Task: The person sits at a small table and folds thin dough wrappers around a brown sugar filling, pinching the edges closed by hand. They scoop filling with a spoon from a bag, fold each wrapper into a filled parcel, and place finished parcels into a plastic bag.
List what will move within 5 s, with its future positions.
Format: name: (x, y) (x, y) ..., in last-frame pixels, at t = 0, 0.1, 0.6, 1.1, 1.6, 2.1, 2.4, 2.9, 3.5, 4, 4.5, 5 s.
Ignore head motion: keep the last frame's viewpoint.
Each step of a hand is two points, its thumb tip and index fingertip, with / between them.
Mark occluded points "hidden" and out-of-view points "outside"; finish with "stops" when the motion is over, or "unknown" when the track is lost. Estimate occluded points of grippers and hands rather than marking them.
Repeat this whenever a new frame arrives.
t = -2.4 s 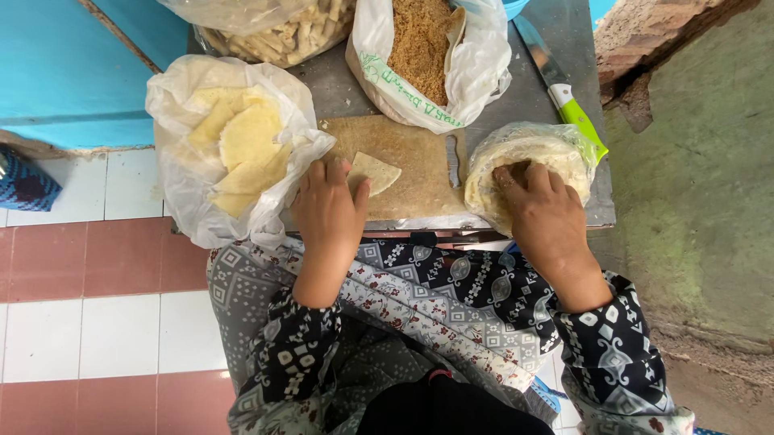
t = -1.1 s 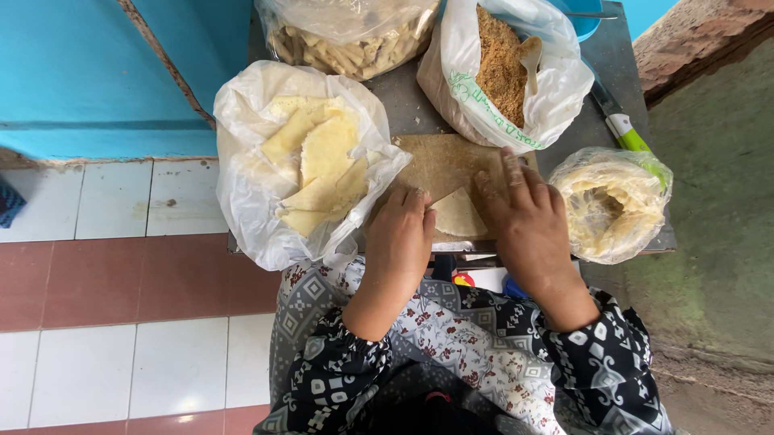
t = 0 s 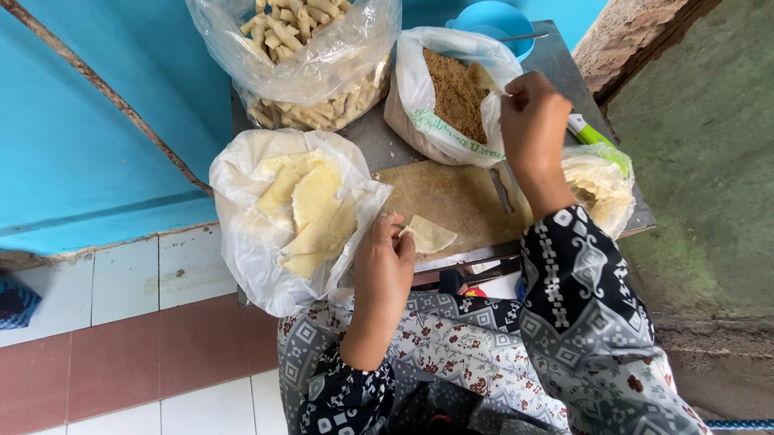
translucent plastic spoon: (486, 80) (490, 75) (467, 108) (480, 143) (445, 244) (431, 251) (432, 253) (474, 109) (454, 94) (446, 106) stops
left hand: (407, 231)/(399, 217) (406, 235)/(398, 219) (400, 238)/(391, 223) (394, 241)/(387, 229) (398, 240)/(392, 221) (399, 239)/(391, 215) (400, 239)/(392, 214) (406, 236)/(399, 215) (410, 243)/(403, 240) (411, 245)/(404, 241) (411, 243)/(403, 240) (410, 243)/(401, 230)
right hand: (506, 92)/(510, 84) (511, 95)/(513, 91) (494, 101)/(493, 109) (535, 143)/(533, 145) (495, 242)/(493, 241) (470, 288)/(462, 269) (473, 302)/(460, 283) (503, 152)/(504, 144) (478, 112)/(473, 77) (455, 236)/(449, 209) (451, 258)/(424, 221) (422, 241)/(411, 211)

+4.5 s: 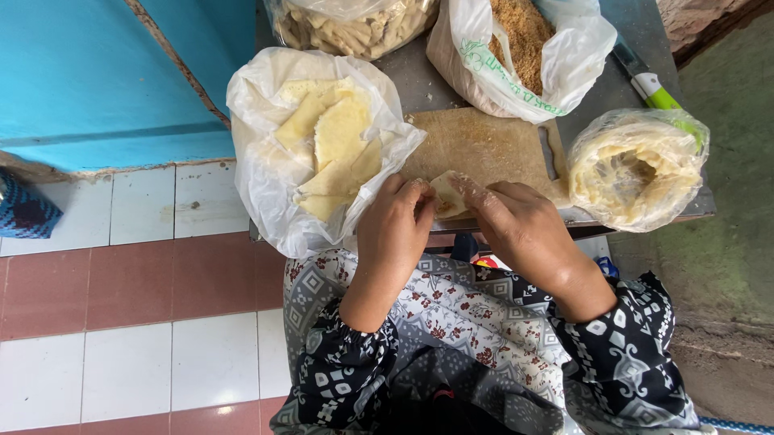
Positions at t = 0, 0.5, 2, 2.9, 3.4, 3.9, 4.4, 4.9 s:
triangular dough wrapper: (449, 196) (439, 192) (448, 195) (437, 191) (440, 190) (434, 189) stops
left hand: (434, 201)/(427, 196) (434, 200)/(426, 184) (432, 201)/(428, 198) (426, 203)/(423, 194) (426, 201)/(426, 193) (416, 204)/(418, 193) (409, 221)/(412, 204) (418, 220)/(417, 200)
right hand: (475, 221)/(454, 178) (447, 200)/(441, 164) (480, 222)/(480, 171) (444, 204)/(446, 155) (457, 213)/(466, 157) (455, 216)/(456, 161) (437, 225)/(441, 190) (442, 204)/(470, 158)

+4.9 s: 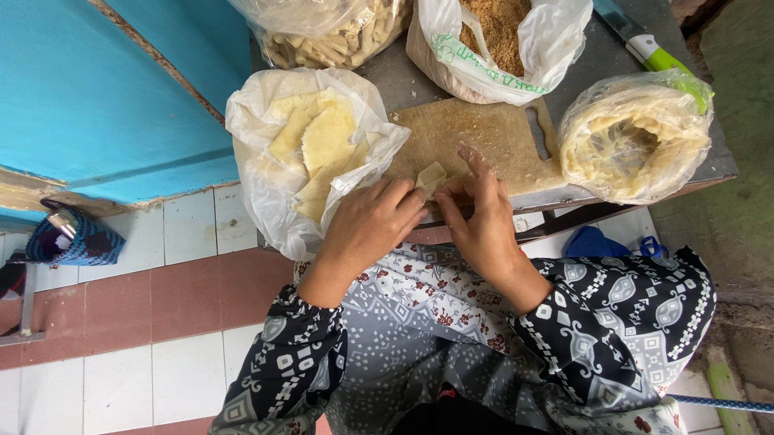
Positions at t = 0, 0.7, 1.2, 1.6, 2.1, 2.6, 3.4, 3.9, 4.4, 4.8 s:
triangular dough wrapper: (432, 182) (435, 177) (427, 181) (427, 178) (430, 176) (427, 187) (432, 180) (425, 174) (434, 165) hidden
left hand: (421, 214)/(418, 195) (424, 189)/(416, 179) (415, 199)/(413, 186) (418, 186)/(412, 183) (418, 192)/(422, 180) (421, 196)/(419, 181) (426, 200)/(417, 156) (340, 169)/(322, 121) (178, 191)/(161, 163) (296, 163)/(286, 156)
right hand: (444, 196)/(464, 147) (442, 197)/(455, 169) (432, 200)/(431, 160) (436, 188)/(440, 145) (437, 183)/(454, 137) (438, 195)/(438, 150) (446, 196)/(447, 149) (437, 179)/(441, 116) (447, 175)/(439, 115) (449, 61)/outside

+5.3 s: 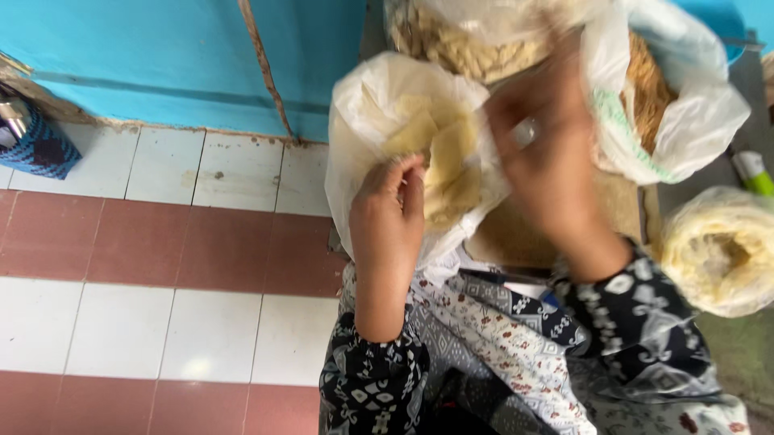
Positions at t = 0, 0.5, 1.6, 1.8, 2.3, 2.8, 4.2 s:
triangular dough wrapper: hidden (486, 172) (539, 224) (544, 224) (545, 230) stops
left hand: (415, 172)/(415, 161) (473, 183)/(470, 164) (519, 216)/(530, 205) (526, 221)/(535, 211) (529, 223)/(531, 226) (523, 222)/(530, 227) (560, 257)/(559, 244)
right hand: (509, 116)/(547, 54) (501, 179)/(558, 97) (532, 230)/(614, 184) (550, 228)/(628, 180) (546, 238)/(612, 184) (570, 239)/(628, 196) (575, 263)/(637, 223)

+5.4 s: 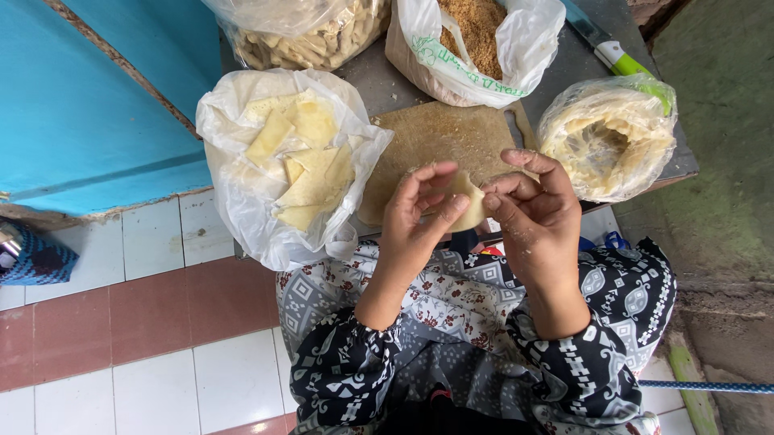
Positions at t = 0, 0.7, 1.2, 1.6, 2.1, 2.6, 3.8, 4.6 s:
triangular dough wrapper: (466, 203) (457, 215) (458, 203) (464, 198) (472, 220) (477, 215) (440, 191) (452, 148)
left hand: (461, 200)/(453, 168) (453, 205)/(449, 193) (455, 206)/(452, 189) (444, 205)/(456, 192) (461, 214)/(460, 203) (461, 212)/(464, 203) (424, 195)/(425, 180) (355, 185)/(351, 171)
right hand: (492, 200)/(511, 156) (493, 217)/(513, 155) (504, 201)/(545, 160) (474, 216)/(499, 178) (491, 216)/(510, 175) (479, 224)/(501, 178) (450, 177)/(451, 127) (462, 125)/(475, 89)

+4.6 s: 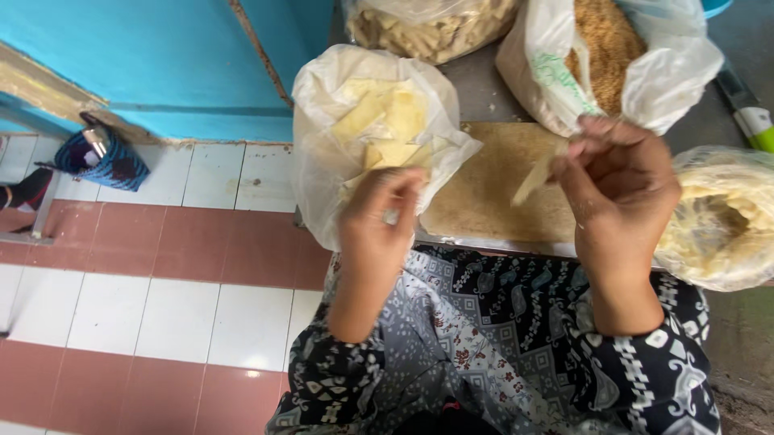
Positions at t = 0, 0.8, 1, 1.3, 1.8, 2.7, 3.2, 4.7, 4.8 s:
triangular dough wrapper: hidden (373, 125) (371, 132) (391, 141) (490, 199) (490, 193) (505, 194) (499, 208) (499, 208)
left hand: (423, 187)/(423, 173) (360, 113)/(356, 122) (359, 110)/(360, 130) (378, 116)/(376, 142) (467, 194)/(479, 181) (470, 184)/(463, 161) (488, 184)/(480, 170) (473, 199)/(465, 189) (471, 201)/(464, 190)
right hand: (555, 157)/(584, 123) (389, 121)/(370, 52) (394, 119)/(390, 42) (401, 139)/(392, 60) (514, 183)/(516, 108) (669, 234)/(660, 209) (701, 218)/(679, 205) (590, 99)/(623, 65) (577, 103)/(604, 63)

